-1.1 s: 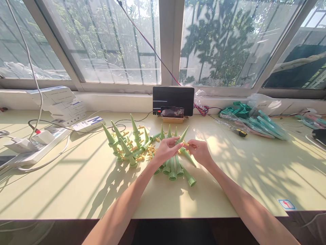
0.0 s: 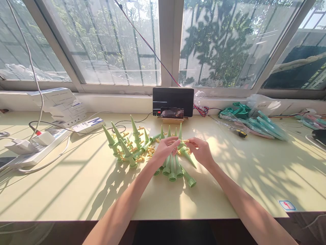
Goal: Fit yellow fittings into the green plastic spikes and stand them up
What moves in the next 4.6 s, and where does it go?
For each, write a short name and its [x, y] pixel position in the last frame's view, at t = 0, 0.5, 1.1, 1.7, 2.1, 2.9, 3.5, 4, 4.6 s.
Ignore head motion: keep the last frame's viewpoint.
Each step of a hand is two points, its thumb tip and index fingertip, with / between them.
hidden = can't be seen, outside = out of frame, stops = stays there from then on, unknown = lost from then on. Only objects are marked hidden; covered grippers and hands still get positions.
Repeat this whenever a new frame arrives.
green plastic spike: [180, 135] [179, 136] [181, 141] [179, 146] [179, 145] [178, 140] [177, 143] [179, 139] [180, 137]
left hand: [181, 140]/[181, 138] [183, 144]/[181, 140] [183, 144]/[183, 137] [181, 140]/[180, 138] [182, 141]/[181, 134] [176, 135]/[177, 143] [179, 141]/[178, 147] [181, 143]/[180, 145] [182, 142]/[181, 143]

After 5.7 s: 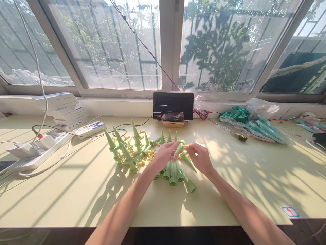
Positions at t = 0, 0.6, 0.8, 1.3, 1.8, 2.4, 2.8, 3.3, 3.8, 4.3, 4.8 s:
green plastic spike: [179, 149] [181, 150] [182, 146] [182, 142] [179, 149] [181, 142] [183, 146] [180, 148] [182, 147] [181, 151] [182, 153]
left hand: [181, 141]/[183, 148] [182, 145]/[184, 143] [183, 147]/[183, 139] [185, 148]/[182, 136] [181, 143]/[176, 150] [183, 148]/[182, 145] [182, 149]/[185, 146] [182, 145]/[182, 141] [183, 146]/[182, 138] [183, 147]/[184, 142] [185, 148]/[189, 145]
right hand: [187, 148]/[188, 153] [185, 148]/[188, 154] [185, 147]/[188, 154] [187, 145]/[189, 152] [187, 149]/[186, 153] [186, 148]/[189, 155] [186, 146]/[188, 153] [188, 147]/[188, 153] [185, 147]/[188, 155] [184, 148]/[185, 154] [182, 152]/[185, 156]

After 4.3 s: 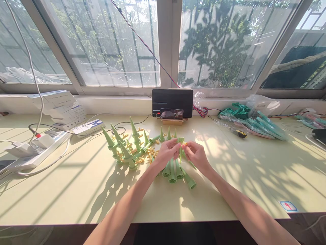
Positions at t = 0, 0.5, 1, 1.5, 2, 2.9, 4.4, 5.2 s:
left hand: [183, 144]/[183, 140] [185, 145]/[188, 142] [185, 146]/[187, 146] [183, 144]/[182, 148] [184, 145]/[184, 149] [184, 145]/[187, 147] [185, 145]/[180, 148] [183, 145]/[180, 141]
right hand: [183, 146]/[184, 151] [182, 150]/[184, 153] [183, 152]/[186, 154] [181, 152]/[185, 152] [182, 150]/[184, 153] [182, 151]/[184, 153] [182, 149]/[184, 154] [186, 143]/[186, 144]

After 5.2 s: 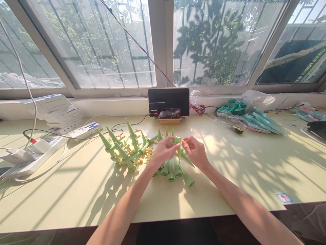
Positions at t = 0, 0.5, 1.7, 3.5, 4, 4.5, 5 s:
green plastic spike: [178, 144] [171, 146] [174, 149] [196, 180] [196, 180] [192, 178] [182, 168]
left hand: [180, 144]/[178, 140] [175, 137]/[175, 142] [182, 148]/[182, 150] [201, 180]/[193, 183] [201, 179]/[193, 184] [199, 176]/[190, 182] [187, 154]/[179, 163]
right hand: [183, 142]/[184, 143] [185, 140]/[185, 142] [182, 146]/[182, 147] [157, 157]/[157, 159] unknown

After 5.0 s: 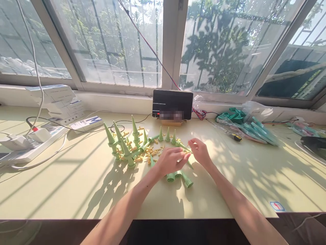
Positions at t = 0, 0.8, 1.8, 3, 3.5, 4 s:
green plastic spike: [181, 169] [169, 157] [169, 153] [172, 154] stops
left hand: [188, 155]/[179, 163] [174, 150]/[170, 152] [173, 147]/[170, 150] [174, 141]/[172, 147] [175, 141]/[172, 148] [177, 143]/[174, 148]
right hand: [189, 140]/[188, 144] [188, 143]/[186, 144] [189, 142]/[187, 146] [184, 147]/[181, 148] [182, 149]/[181, 149] [181, 150]/[180, 150]

